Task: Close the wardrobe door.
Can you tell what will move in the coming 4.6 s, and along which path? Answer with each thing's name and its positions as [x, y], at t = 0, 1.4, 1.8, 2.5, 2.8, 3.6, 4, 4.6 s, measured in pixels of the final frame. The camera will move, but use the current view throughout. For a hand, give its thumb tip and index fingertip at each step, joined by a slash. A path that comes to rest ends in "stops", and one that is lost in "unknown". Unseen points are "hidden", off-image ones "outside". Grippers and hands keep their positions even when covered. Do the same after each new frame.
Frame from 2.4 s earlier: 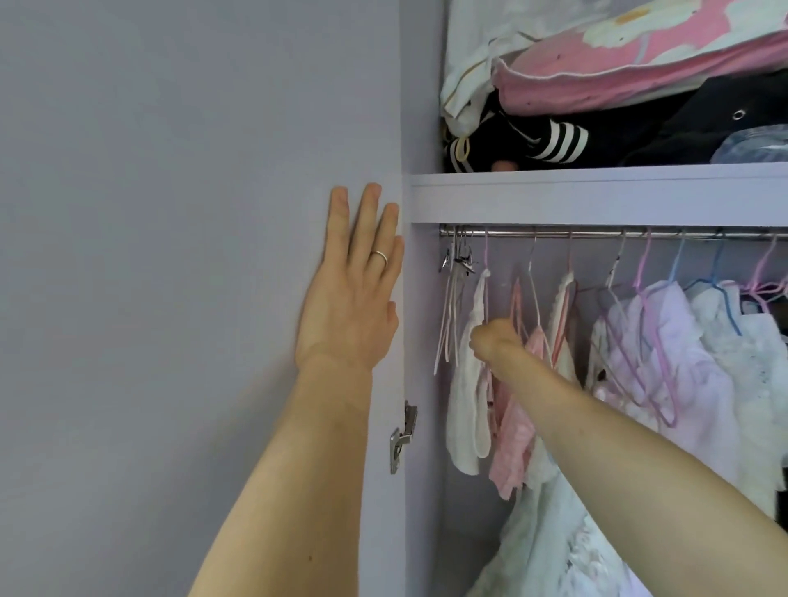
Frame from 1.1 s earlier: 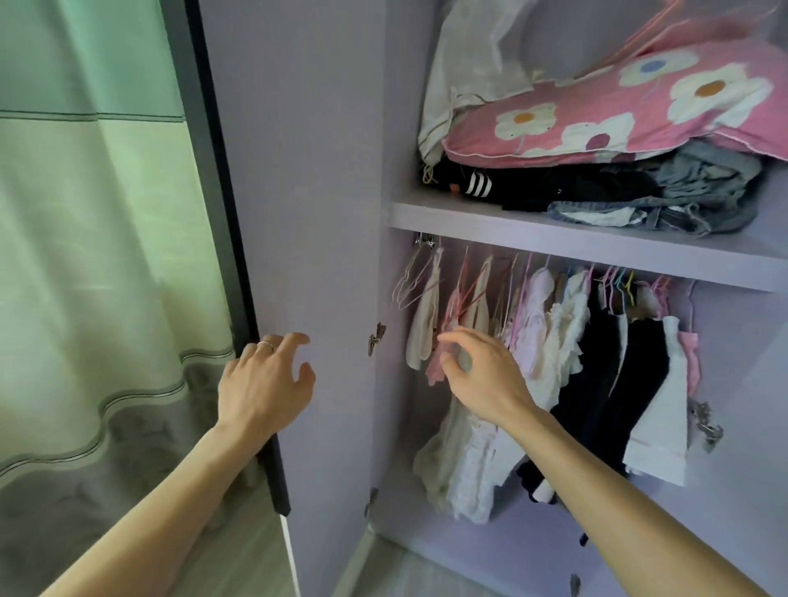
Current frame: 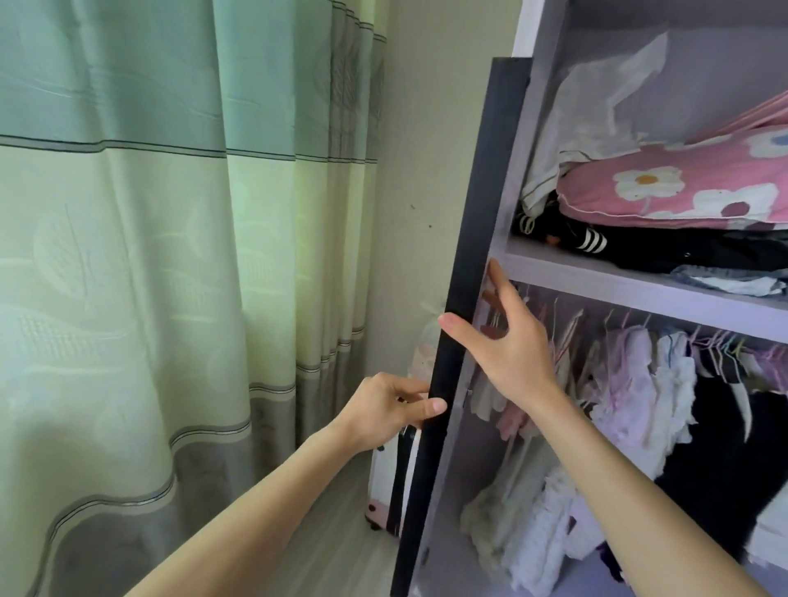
wardrobe door with long black handle: [474, 289] [579, 241] [574, 242] [573, 264] stops
left hand: [450, 404]/[436, 421] [637, 358]/[667, 298] [630, 344]/[660, 292] [693, 362]/[709, 326] outside outside outside outside
right hand: [444, 316]/[493, 256] [708, 340]/[709, 334] [711, 338]/[712, 333] outside outside outside outside outside

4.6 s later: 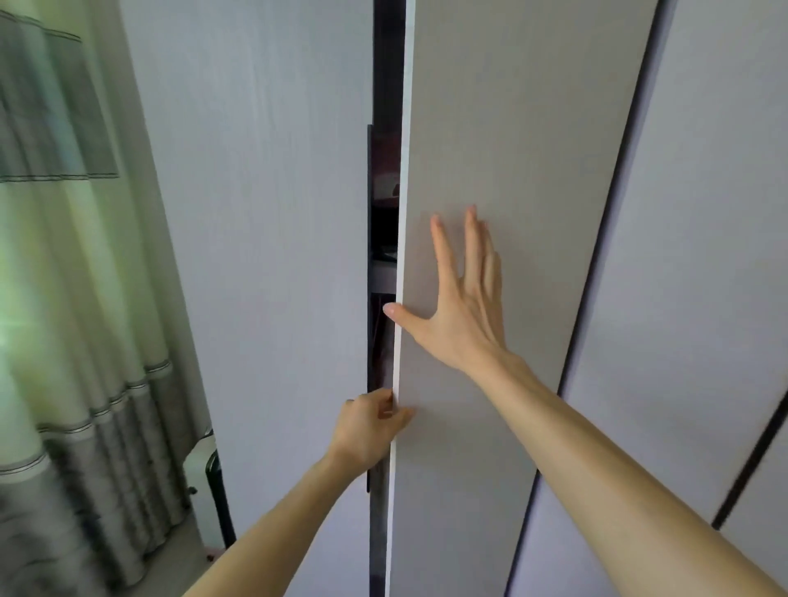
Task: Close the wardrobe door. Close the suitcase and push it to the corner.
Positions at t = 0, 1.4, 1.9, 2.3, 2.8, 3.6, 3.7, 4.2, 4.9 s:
wardrobe door with long black handle: [271, 283] [266, 235] [258, 211] [258, 211] [258, 211] [258, 211] [258, 211] [258, 211] hidden
plain wardrobe door without handle: [492, 295] [494, 256] [494, 248] outside stops
left hand: [412, 407]/[386, 425] [364, 322]/[359, 324] [342, 259]/[339, 226] [341, 255]/[337, 223] [360, 289]/[361, 250] outside outside outside outside
right hand: [389, 304]/[443, 216] [380, 254]/[395, 214] [380, 257]/[395, 216] [379, 253]/[393, 214] [409, 279]/[417, 245] outside outside outside outside

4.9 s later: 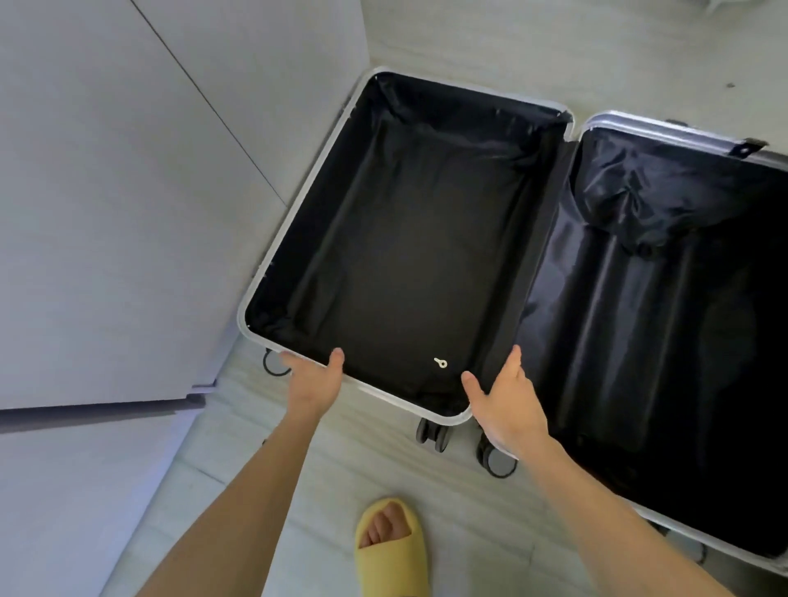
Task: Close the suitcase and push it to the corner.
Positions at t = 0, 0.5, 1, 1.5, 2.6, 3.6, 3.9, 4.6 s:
white ribbed hard-shell suitcase: [523, 283] [511, 284] [509, 265] [585, 227] [627, 255] [604, 254] [607, 248] [599, 248]
left hand: [336, 351]/[284, 353] [301, 344]/[270, 345] [265, 258]/[178, 210] [400, 246]/[324, 131] [554, 413]/[515, 382] [585, 368]/[567, 297] [573, 375]/[555, 313] [570, 378]/[555, 318]
right hand: [469, 370]/[520, 342] [465, 368]/[505, 344] [440, 336]/[464, 328] [757, 118]/[646, 136] [616, 373]/[604, 362] [562, 408]/[555, 402] [549, 424]/[541, 417] [536, 451]/[541, 397]

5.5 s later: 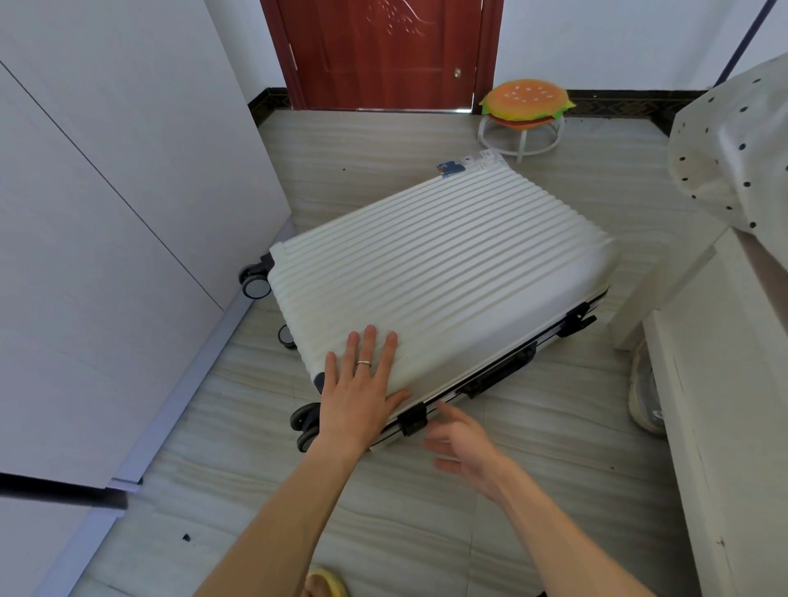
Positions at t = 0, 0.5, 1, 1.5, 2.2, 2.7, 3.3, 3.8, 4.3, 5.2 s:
white ribbed hard-shell suitcase: [437, 293] [399, 324] [390, 323] [392, 323] [382, 349] [384, 353] [397, 329] [436, 73] [253, 37] outside
left hand: [406, 391]/[384, 339] [289, 410]/[295, 346] [488, 378]/[487, 323] [491, 386]/[489, 328] [472, 402]/[445, 368] [512, 367]/[505, 323] [501, 333]/[472, 292] outside/[257, 136] [91, 27]/[90, 111] outside
right hand: [425, 434]/[431, 407] [502, 421]/[507, 415] [537, 407]/[518, 406] [540, 402]/[520, 401] [571, 388]/[555, 398] [553, 383]/[542, 401] [581, 351]/[589, 376] outside outside outside

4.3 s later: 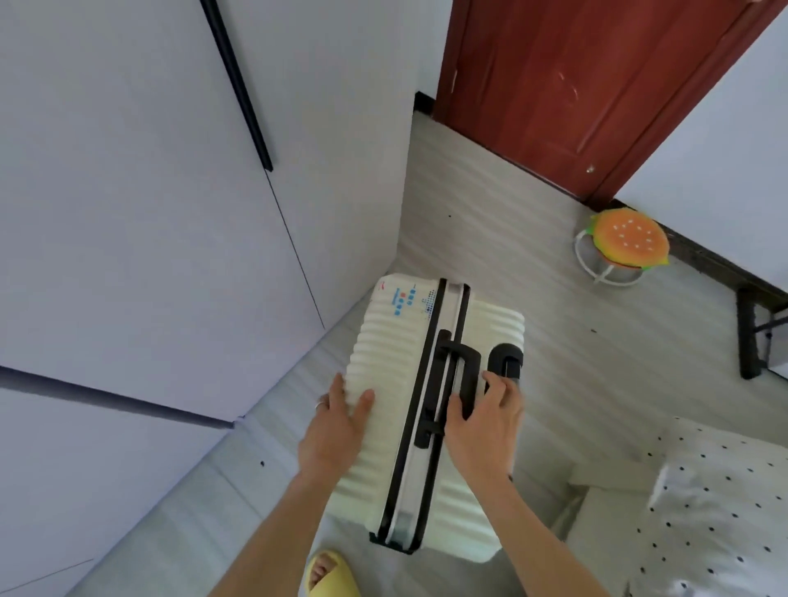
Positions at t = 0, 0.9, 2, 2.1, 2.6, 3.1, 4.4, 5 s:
white ribbed hard-shell suitcase: [425, 412] [304, 504] outside outside hidden hidden hidden hidden
left hand: [367, 388]/[341, 371] [291, 545]/[240, 522] outside unknown
right hand: [455, 393]/[481, 377] [326, 480]/[323, 426] outside outside unknown

